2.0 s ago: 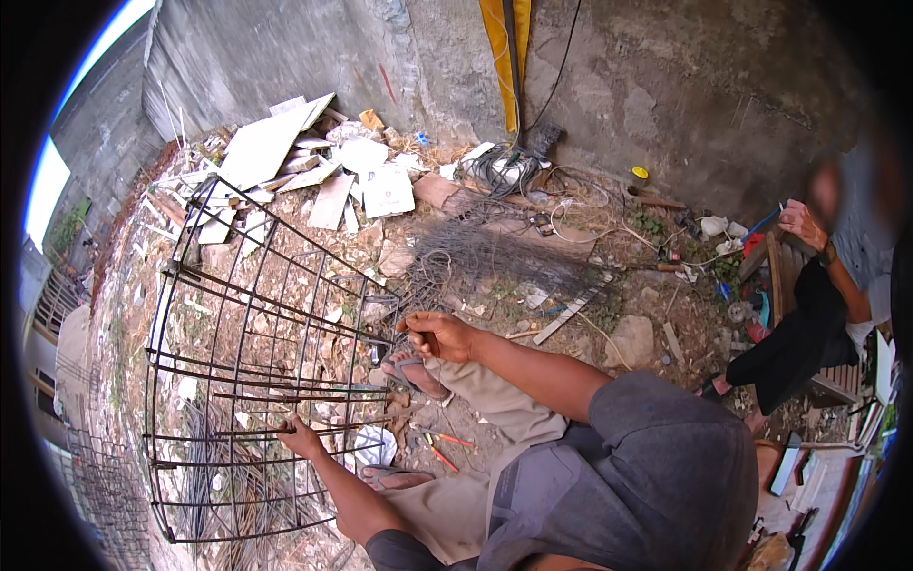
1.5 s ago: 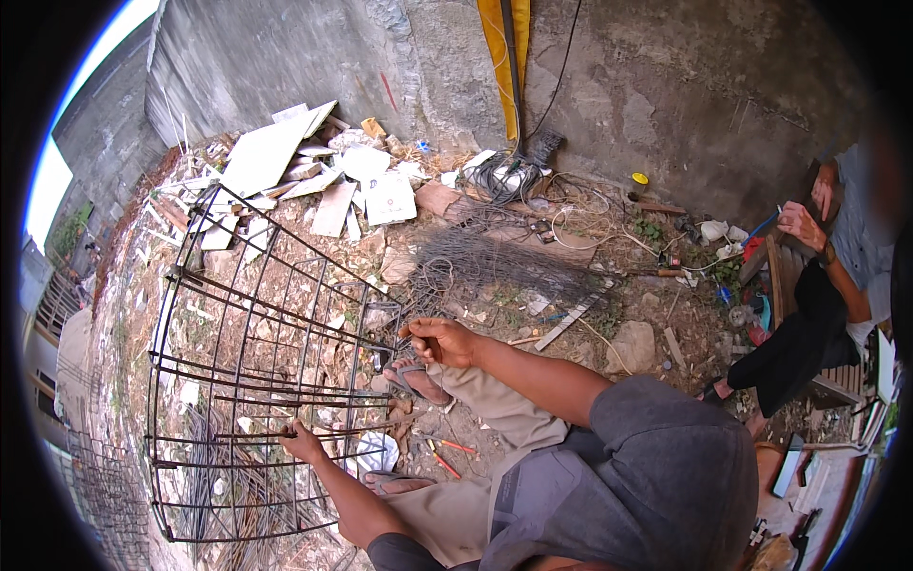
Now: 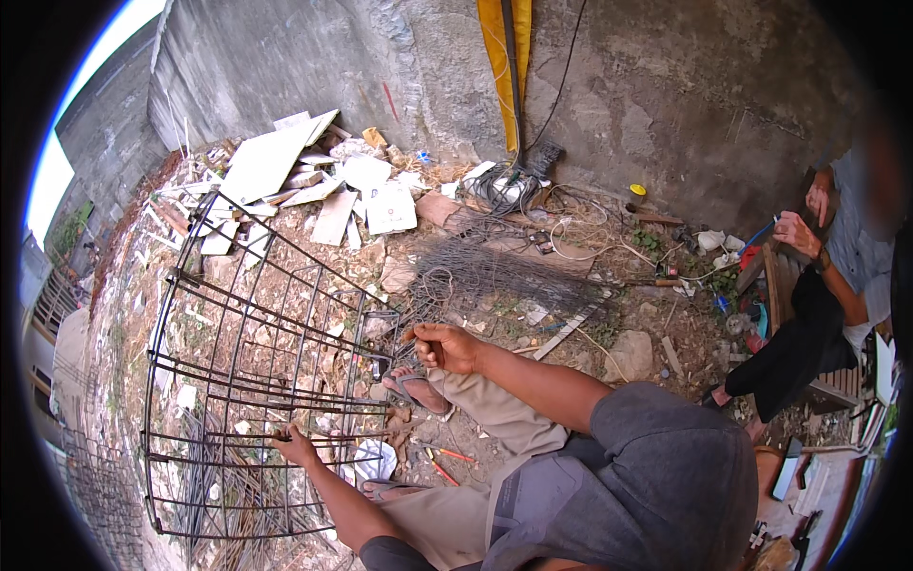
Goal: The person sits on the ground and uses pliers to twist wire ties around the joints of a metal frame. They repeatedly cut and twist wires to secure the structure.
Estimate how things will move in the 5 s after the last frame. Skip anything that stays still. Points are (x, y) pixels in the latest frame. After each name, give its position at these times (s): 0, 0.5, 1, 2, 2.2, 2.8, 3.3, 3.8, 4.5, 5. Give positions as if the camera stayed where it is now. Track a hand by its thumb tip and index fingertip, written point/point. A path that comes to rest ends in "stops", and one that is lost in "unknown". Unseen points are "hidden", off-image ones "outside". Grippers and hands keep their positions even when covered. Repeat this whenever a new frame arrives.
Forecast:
left hand: (288, 423)/(279, 430) (286, 421)/(279, 428) (288, 419)/(282, 425) (289, 415)/(282, 423) (286, 415)/(278, 423) (286, 415)/(277, 425) (285, 418)/(277, 429) (291, 416)/(282, 423) (290, 423)/(281, 433) (336, 441)/(333, 460)
right hand: (416, 329)/(407, 338) (416, 329)/(407, 339) (420, 315)/(411, 322) (354, 202)/(355, 207) (360, 241)/(364, 247) (362, 265)/(367, 270) (391, 298)/(397, 299) (421, 331)/(425, 328) (406, 331)/(406, 331) (356, 361)/(353, 364)

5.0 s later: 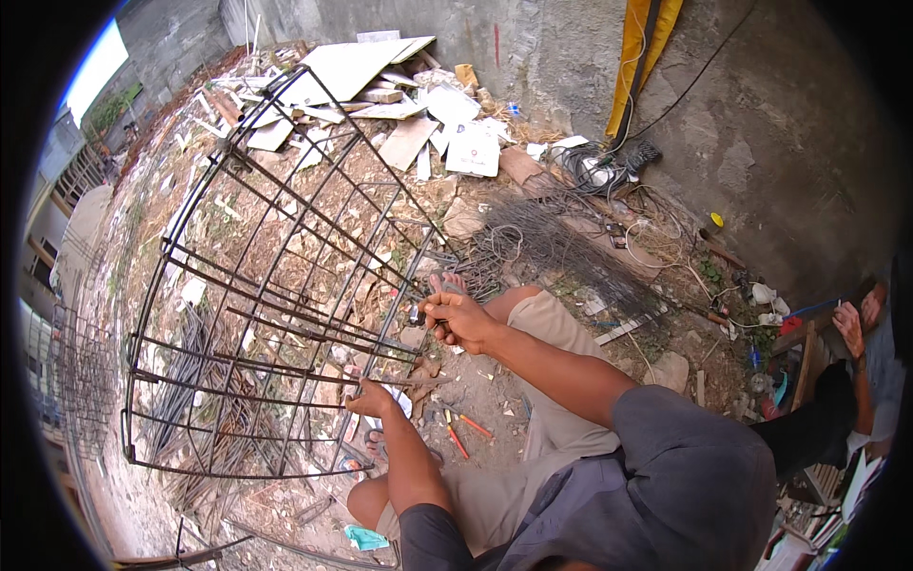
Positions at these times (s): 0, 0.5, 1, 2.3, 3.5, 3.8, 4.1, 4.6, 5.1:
thin wire tie: hidden (422, 338) (418, 359) (417, 360) (379, 374) (362, 374) (369, 364) (370, 373) (373, 375)
left hand: (360, 379)/(348, 397) (367, 373)/(366, 374) (365, 374)/(364, 368) (361, 363)/(369, 366) (368, 374)/(362, 363) (355, 379)/(360, 371) (360, 365)/(360, 362) (359, 379)/(357, 381) (370, 384)/(372, 382)
right hand: (428, 305)/(422, 307) (422, 330)/(418, 332) (421, 347)/(417, 348) (428, 352)/(419, 349) (392, 375)/(387, 370) (370, 376)/(365, 376) (374, 366)/(370, 365) stops

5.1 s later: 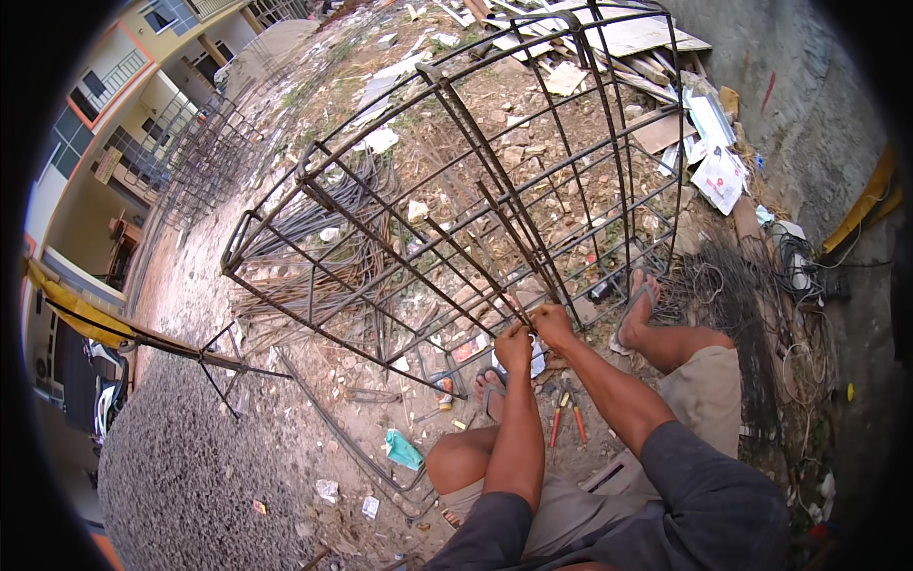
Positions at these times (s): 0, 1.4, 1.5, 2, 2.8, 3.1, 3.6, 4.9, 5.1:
right hand: (534, 316)/(532, 316) (526, 342)/(528, 337) (528, 346)/(531, 339) (533, 343)/(539, 339) (536, 323)/(537, 319) (534, 332)/(532, 326) (527, 336)/(531, 329) (564, 368)/(564, 376) (585, 392)/(590, 399)

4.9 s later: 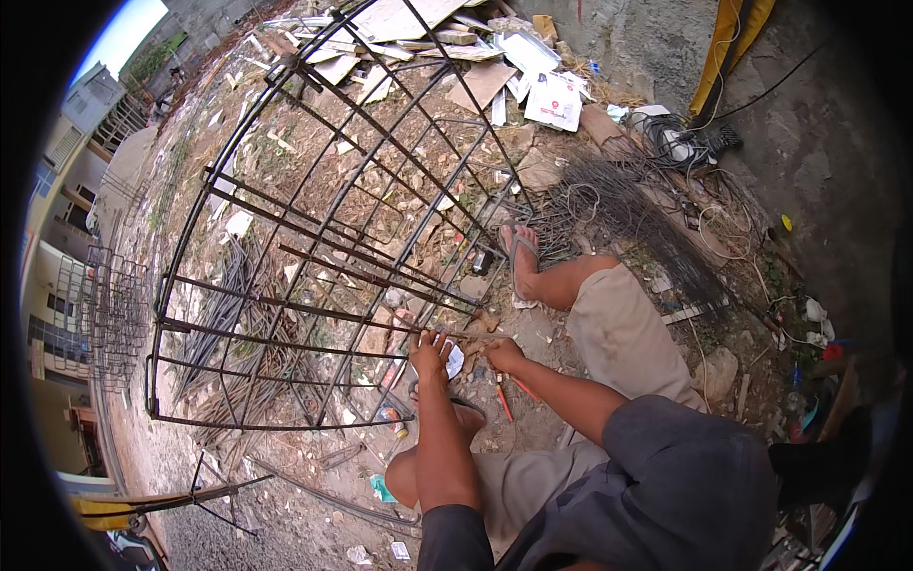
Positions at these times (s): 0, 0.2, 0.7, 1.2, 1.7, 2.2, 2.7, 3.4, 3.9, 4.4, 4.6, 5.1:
rebar cage frame: (325, 236) (328, 229) (315, 270) (337, 260) (338, 244) (335, 247) (323, 247) (319, 247) stops
orange-handled pliers: (509, 391) (509, 391) (508, 396) (513, 378) (498, 355) (496, 265) (490, 391) (463, 371) (466, 364) (461, 355) stops
left hand: (424, 331)/(420, 330) (432, 331)/(419, 325) (437, 347)/(422, 346) (446, 339)/(435, 334) (451, 323)/(437, 316) (445, 333)/(431, 325) (444, 343)/(431, 331) (449, 344)/(447, 331) (455, 342)/(455, 330) (427, 345)/(433, 336) (421, 340)/(432, 329) (418, 336)/(430, 328)
right hand: (480, 351)/(485, 357) (516, 360)/(525, 363) (504, 399)/(522, 377) (506, 384)/(510, 377) (509, 364)/(496, 351) (522, 261)/(516, 224) (475, 390)/(470, 385) (457, 369)/(456, 368) (451, 357)/(457, 359) (467, 362)/(468, 346) stops

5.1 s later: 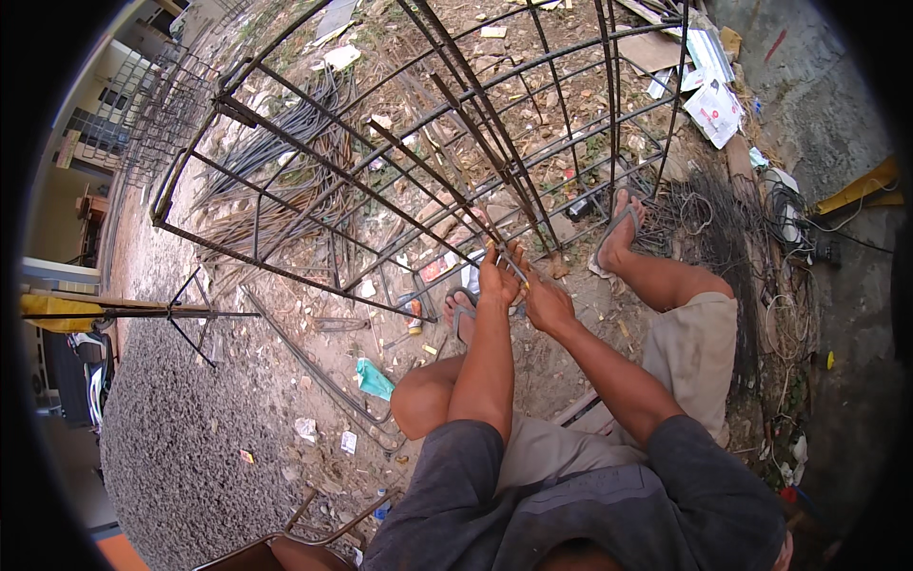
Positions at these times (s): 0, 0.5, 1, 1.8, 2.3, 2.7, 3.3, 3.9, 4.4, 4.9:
rebar cage frame: (425, 111) (425, 112) (433, 122) (443, 121) (450, 123) (445, 118) (440, 116) (437, 120) (433, 124) (447, 105)
orange-handled pliers: (524, 283) (526, 284) (544, 296) (545, 289) (547, 291) (548, 289) (551, 282) (545, 284) (541, 301) (555, 276)
left hand: (488, 246)/(504, 244) (492, 245)/(505, 243) (489, 248)/(514, 251) (518, 241)/(526, 258) (523, 238)/(532, 253) (529, 237)/(529, 250) (526, 238)/(532, 257) (527, 238)/(530, 253) (515, 242)/(520, 258) (531, 232)/(536, 251)
right hand: (526, 292)/(532, 281) (526, 295)/(529, 279) (536, 280)/(534, 297) (543, 301)/(548, 285) (541, 320)/(559, 301) (534, 299)/(541, 287) (554, 303)/(560, 285) (543, 317)/(560, 283) (545, 302)/(534, 312) (556, 297)/(567, 278)

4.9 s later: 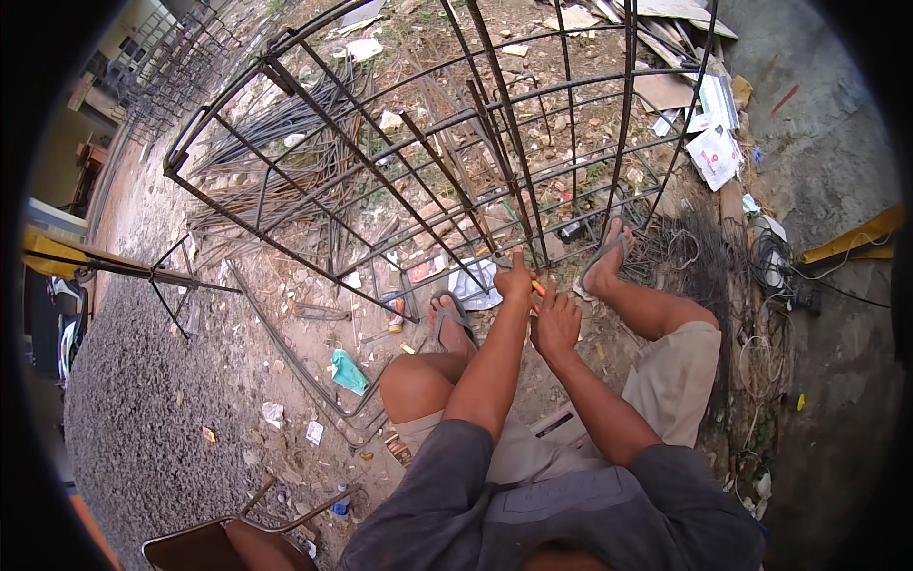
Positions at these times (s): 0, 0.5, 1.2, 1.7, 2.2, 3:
orange-handled pliers: (539, 291) (523, 339) (579, 364) hidden hidden hidden
left hand: (521, 247)/(522, 266) (521, 281)/(520, 292) (422, 243)/(385, 220) (424, 244)/(388, 233) (428, 208)/(393, 194) (404, 217)/(383, 195)
right hand: (537, 312)/(550, 295) (511, 342)/(515, 343) (551, 314)/(563, 280) (596, 325)/(596, 278) (683, 356)/(651, 285) (469, 102)/(460, 99)

